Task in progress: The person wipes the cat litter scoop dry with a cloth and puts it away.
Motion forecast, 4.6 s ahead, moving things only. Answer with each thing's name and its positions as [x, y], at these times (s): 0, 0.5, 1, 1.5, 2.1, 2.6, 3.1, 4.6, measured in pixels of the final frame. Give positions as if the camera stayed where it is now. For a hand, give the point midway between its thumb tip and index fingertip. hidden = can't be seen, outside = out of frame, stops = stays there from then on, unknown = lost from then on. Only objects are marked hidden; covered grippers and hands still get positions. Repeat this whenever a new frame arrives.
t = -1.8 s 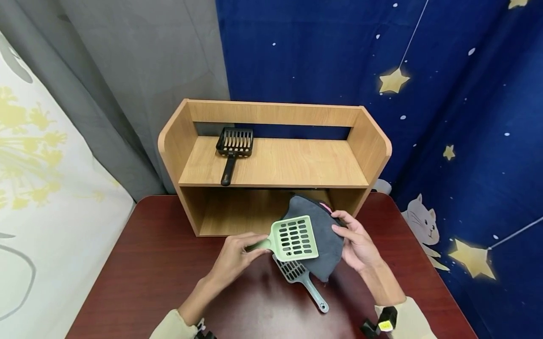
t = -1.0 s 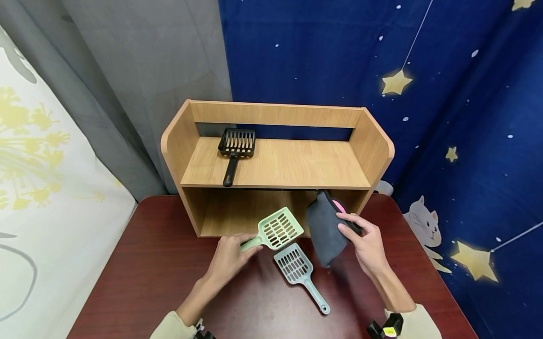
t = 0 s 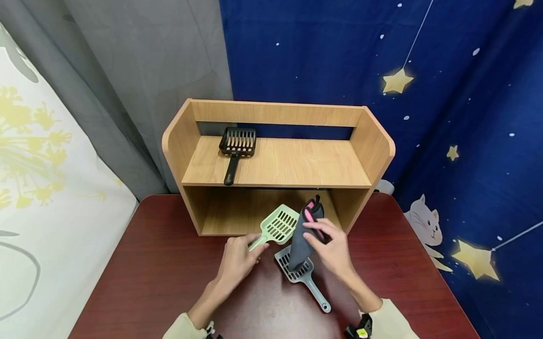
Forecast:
light green litter scoop: [276, 227] [276, 224] [276, 229] [275, 232] [256, 222] [244, 214] [237, 209] [240, 203]
dark gray cloth with pink lining: [304, 235] [302, 241] [307, 236] [311, 235] [321, 234] [327, 235] [326, 234] [338, 234]
left hand: [260, 241] [263, 239] [262, 243] [256, 246] [241, 237] [231, 227] [228, 222] [247, 228]
right hand: [299, 232] [288, 244] [298, 233] [311, 224] [325, 223] [333, 223] [332, 223] [340, 223]

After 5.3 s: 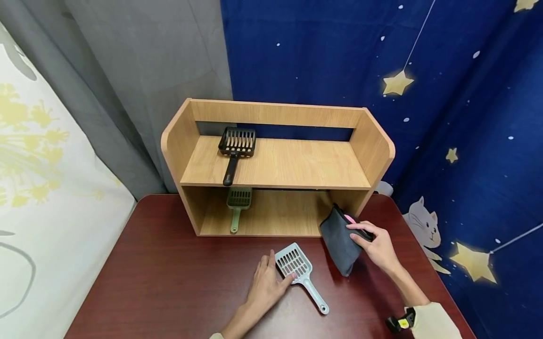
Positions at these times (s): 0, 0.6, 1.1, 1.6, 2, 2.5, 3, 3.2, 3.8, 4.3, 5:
light blue litter scoop: [300, 271] [303, 270] [306, 274] [305, 272] [302, 273] [292, 272] [290, 266] [295, 267] [302, 268] [305, 269] [281, 248]
dark gray cloth with pink lining: [341, 240] [339, 242] [339, 242] [340, 242] [340, 243] [340, 244] [332, 242] [322, 241] [299, 239] [293, 238] [322, 239]
left hand: [278, 264] [288, 262] [300, 270] [290, 274] [284, 278] [274, 274] [270, 268] [274, 267] [281, 265] [283, 265] [261, 252]
right hand: [345, 232] [343, 235] [343, 236] [346, 237] [347, 238] [346, 239] [337, 238] [328, 239] [312, 241] [305, 239] [321, 233]

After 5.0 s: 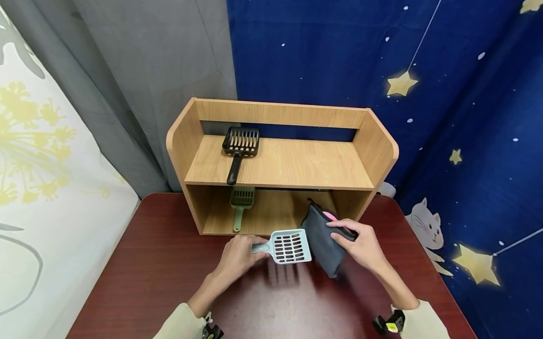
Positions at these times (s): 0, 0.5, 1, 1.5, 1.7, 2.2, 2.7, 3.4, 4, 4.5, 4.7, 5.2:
light blue litter scoop: [284, 247] [282, 251] [286, 248] [287, 249] [289, 247] [292, 242] [303, 247] [306, 246] [283, 239] [276, 232] [279, 231] [280, 230]
dark gray cloth with pink lining: [325, 239] [307, 247] [313, 246] [314, 246] [318, 247] [326, 239] [300, 224] [292, 225] [329, 237] [322, 239] [311, 236] [313, 234]
left hand: [264, 251] [276, 252] [271, 252] [272, 252] [268, 252] [269, 246] [279, 246] [282, 246] [259, 244] [256, 240] [264, 238] [264, 238]
right hand: [324, 232] [287, 243] [295, 240] [297, 239] [314, 233] [330, 224] [316, 225] [310, 225] [337, 223] [321, 232] [302, 237] [306, 233]

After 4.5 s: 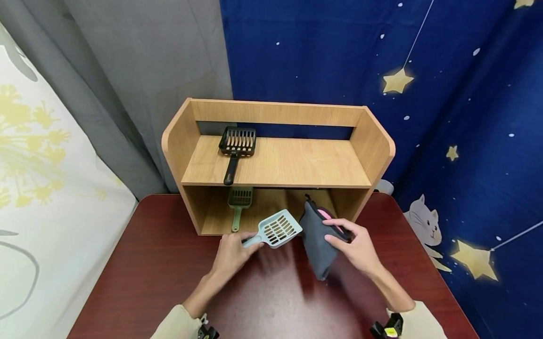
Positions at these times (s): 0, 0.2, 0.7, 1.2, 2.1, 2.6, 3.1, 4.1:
light blue litter scoop: [274, 232] [277, 230] [278, 230] [276, 222] [274, 221] [272, 218] [272, 210] [275, 204]
dark gray cloth with pink lining: [320, 238] [309, 235] [311, 233] [300, 234] [291, 244] [308, 253] [326, 264] [334, 271]
left hand: [255, 240] [262, 238] [263, 238] [267, 235] [262, 236] [256, 231] [259, 223] [270, 221]
right hand: [319, 230] [300, 237] [304, 232] [285, 244] [280, 253] [308, 245] [328, 252] [341, 252]

